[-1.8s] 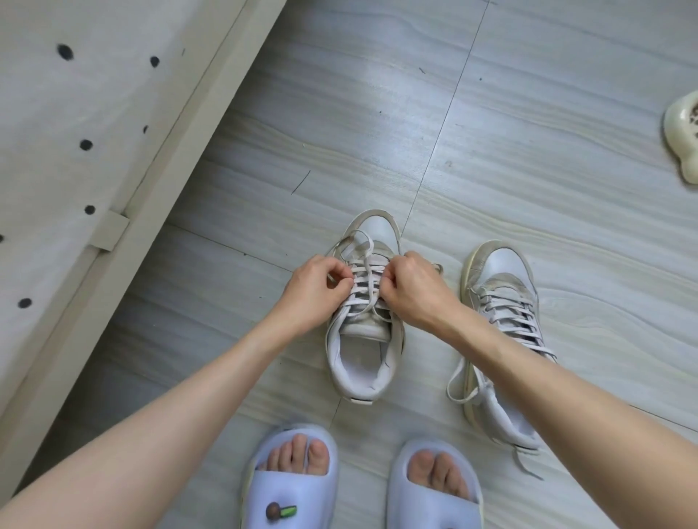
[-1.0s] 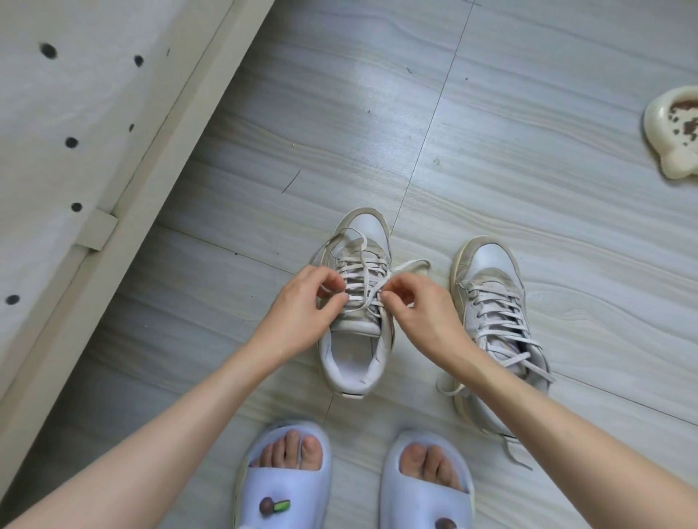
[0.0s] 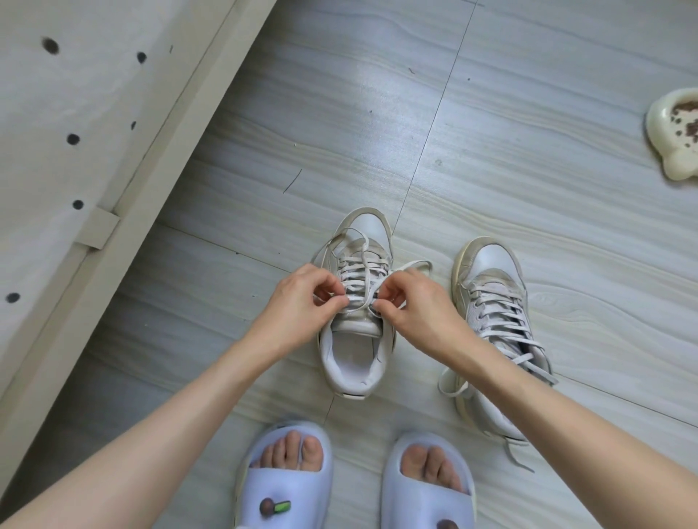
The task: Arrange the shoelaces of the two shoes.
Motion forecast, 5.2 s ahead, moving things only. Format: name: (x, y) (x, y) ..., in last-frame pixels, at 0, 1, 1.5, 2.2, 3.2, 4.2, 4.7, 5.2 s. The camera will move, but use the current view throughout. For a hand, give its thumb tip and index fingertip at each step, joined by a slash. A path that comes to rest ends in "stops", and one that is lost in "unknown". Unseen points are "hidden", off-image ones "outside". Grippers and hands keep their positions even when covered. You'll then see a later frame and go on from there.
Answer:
left hand: (347, 297)/(345, 295) (345, 292)/(342, 300) (346, 260)/(349, 263) (341, 274)/(353, 267) (312, 234)/(321, 244) (337, 308)/(328, 302) (297, 323)/(332, 316) (341, 291)/(347, 274)
right hand: (374, 299)/(379, 298) (364, 312)/(363, 309) (369, 289)/(363, 296) (361, 272)/(367, 297) (399, 266)/(388, 280) (374, 332)/(384, 324) (402, 292)/(410, 289) (354, 290)/(365, 294)

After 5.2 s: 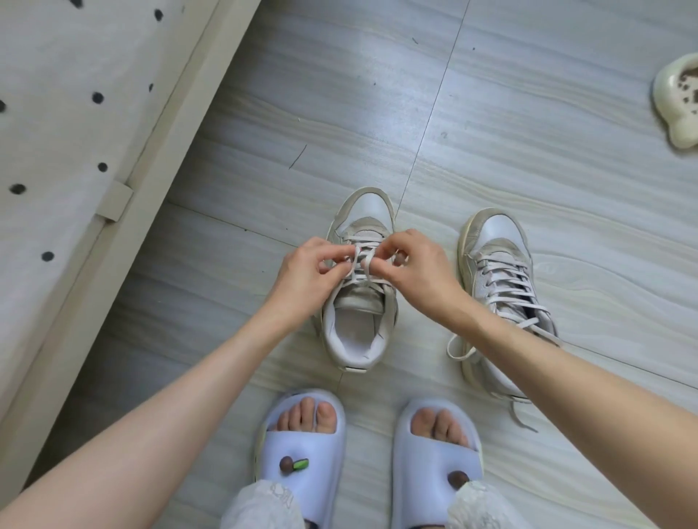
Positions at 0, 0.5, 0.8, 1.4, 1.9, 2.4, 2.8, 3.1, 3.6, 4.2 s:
white and beige laced sneaker: (505, 300) (505, 300) (505, 300) (505, 300) (505, 300) (505, 300) (505, 300) (505, 300) (499, 310) (540, 313)
left hand: (351, 261)/(357, 245) (354, 260)/(364, 249) (355, 260)/(359, 257) (299, 277)/(303, 277) (315, 256)/(318, 251) (304, 260)/(314, 264) (299, 262)/(305, 265) (360, 248)/(364, 237) (487, 333)/(473, 289) (543, 338)/(514, 362)
right hand: (364, 260)/(375, 263) (356, 270)/(367, 267) (359, 262)/(368, 269) (420, 282)/(422, 285) (403, 265)/(407, 266) (405, 280)/(407, 285) (410, 279)/(412, 289) (516, 273)/(505, 269) (507, 333)/(515, 308) (522, 362)/(514, 365)

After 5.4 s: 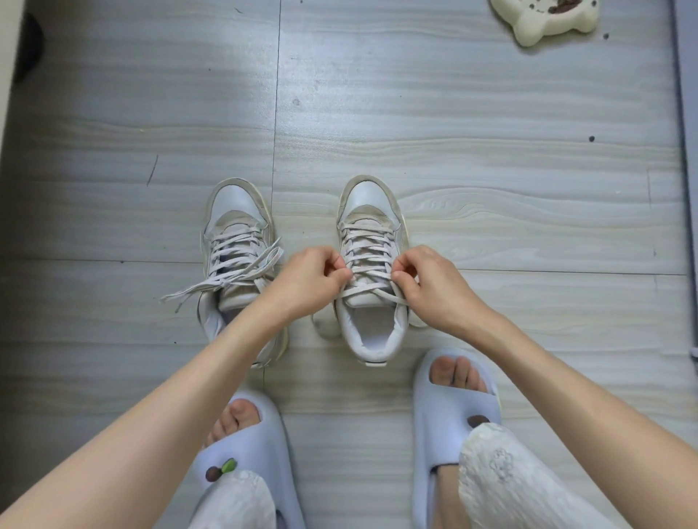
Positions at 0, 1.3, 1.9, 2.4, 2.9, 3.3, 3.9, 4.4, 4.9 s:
white and beige laced sneaker: (371, 270) (369, 283) stops
left hand: (348, 269)/(347, 277) (332, 263)/(340, 267) (343, 267)/(339, 275) (349, 272)/(348, 277) (351, 271)/(350, 272) (349, 269)/(344, 272) (345, 259)/(346, 268) (345, 259)/(348, 262) (355, 264)/(344, 256)
right hand: (394, 271)/(392, 278) (395, 289)/(393, 292) (403, 266)/(402, 269) (384, 278)/(387, 283) (387, 267)/(387, 267) (387, 275)/(388, 281) (387, 269)/(388, 274) (390, 266)/(388, 265) (378, 273)/(391, 259)

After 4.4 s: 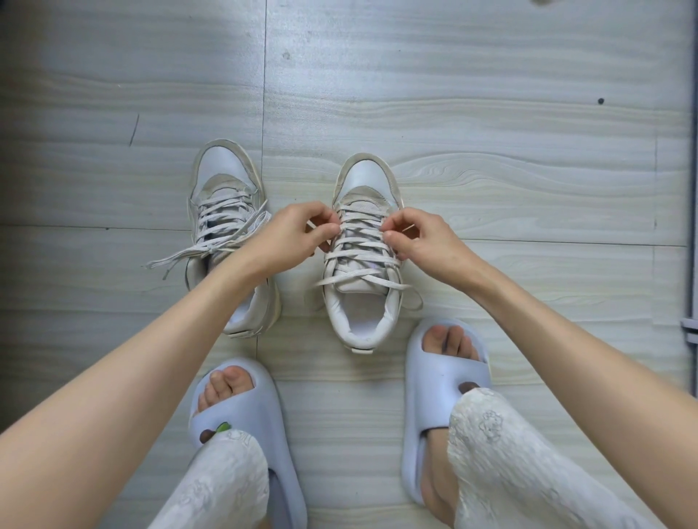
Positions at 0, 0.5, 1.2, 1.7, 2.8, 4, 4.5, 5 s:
white and beige laced sneaker: (363, 253) (364, 254) (363, 255) (363, 255) (365, 257) (367, 259) (366, 269) (367, 272)
left hand: (338, 225)/(342, 228) (349, 231)/(338, 222) (336, 220)/(340, 225) (336, 218)/(338, 222) (346, 234)/(345, 237) (338, 290)/(320, 248) (349, 304)/(336, 277) (331, 269)/(331, 281)
right hand: (384, 233)/(382, 231) (372, 240)/(386, 226) (386, 228)/(386, 231) (391, 220)/(390, 226) (384, 240)/(381, 245) (391, 287)/(403, 281) (395, 281)/(406, 299) (430, 273)/(428, 295)

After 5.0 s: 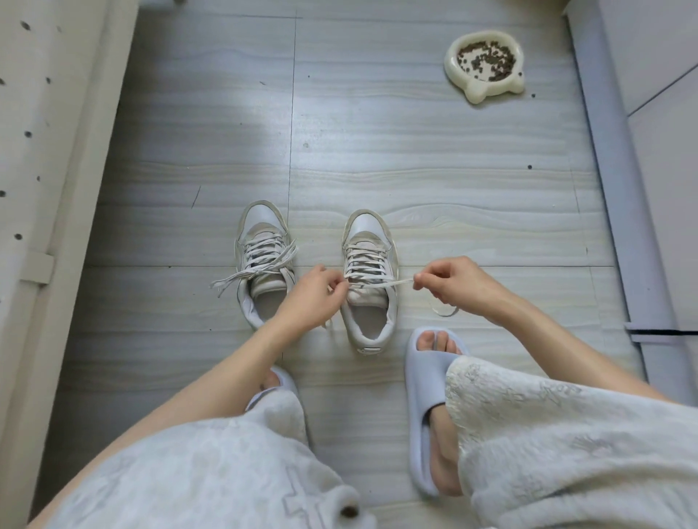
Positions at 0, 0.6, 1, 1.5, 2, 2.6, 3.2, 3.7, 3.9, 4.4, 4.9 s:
left hand: (344, 281)/(344, 291) (330, 174)/(344, 181) (370, 284)/(365, 274) (360, 222)/(365, 224) (356, 265)/(370, 259) (361, 236)/(375, 250) (357, 250)/(370, 263) (299, 215)/(314, 213) (273, 244)/(283, 238) (356, 289)/(347, 268) (338, 276)/(361, 269)
right hand: (413, 276)/(413, 292) (421, 179)/(416, 167) (379, 278)/(377, 269) (340, 272)/(346, 274) (368, 246)/(371, 261) (373, 260)/(378, 254) (372, 262)/(373, 268) (391, 256)/(385, 260) (419, 281)/(413, 282) (381, 297)/(384, 275) (406, 275)/(406, 277)

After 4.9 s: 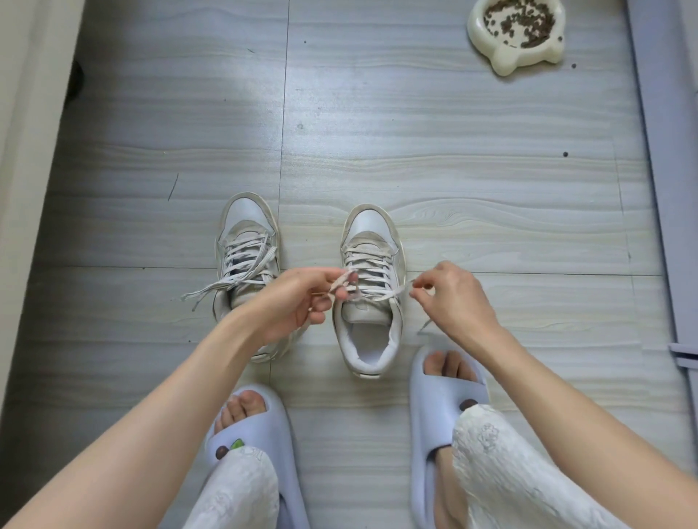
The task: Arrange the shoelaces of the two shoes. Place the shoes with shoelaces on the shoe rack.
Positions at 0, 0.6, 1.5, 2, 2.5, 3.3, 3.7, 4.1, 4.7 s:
left hand: (332, 290)/(360, 282) (360, 271)/(372, 260) (318, 289)/(318, 286) (306, 277)/(308, 278) (239, 312)/(222, 291) unknown
right hand: (414, 287)/(414, 288) (361, 277)/(373, 284) (422, 295)/(425, 298) (416, 286)/(424, 300) (383, 309)/(396, 305) unknown

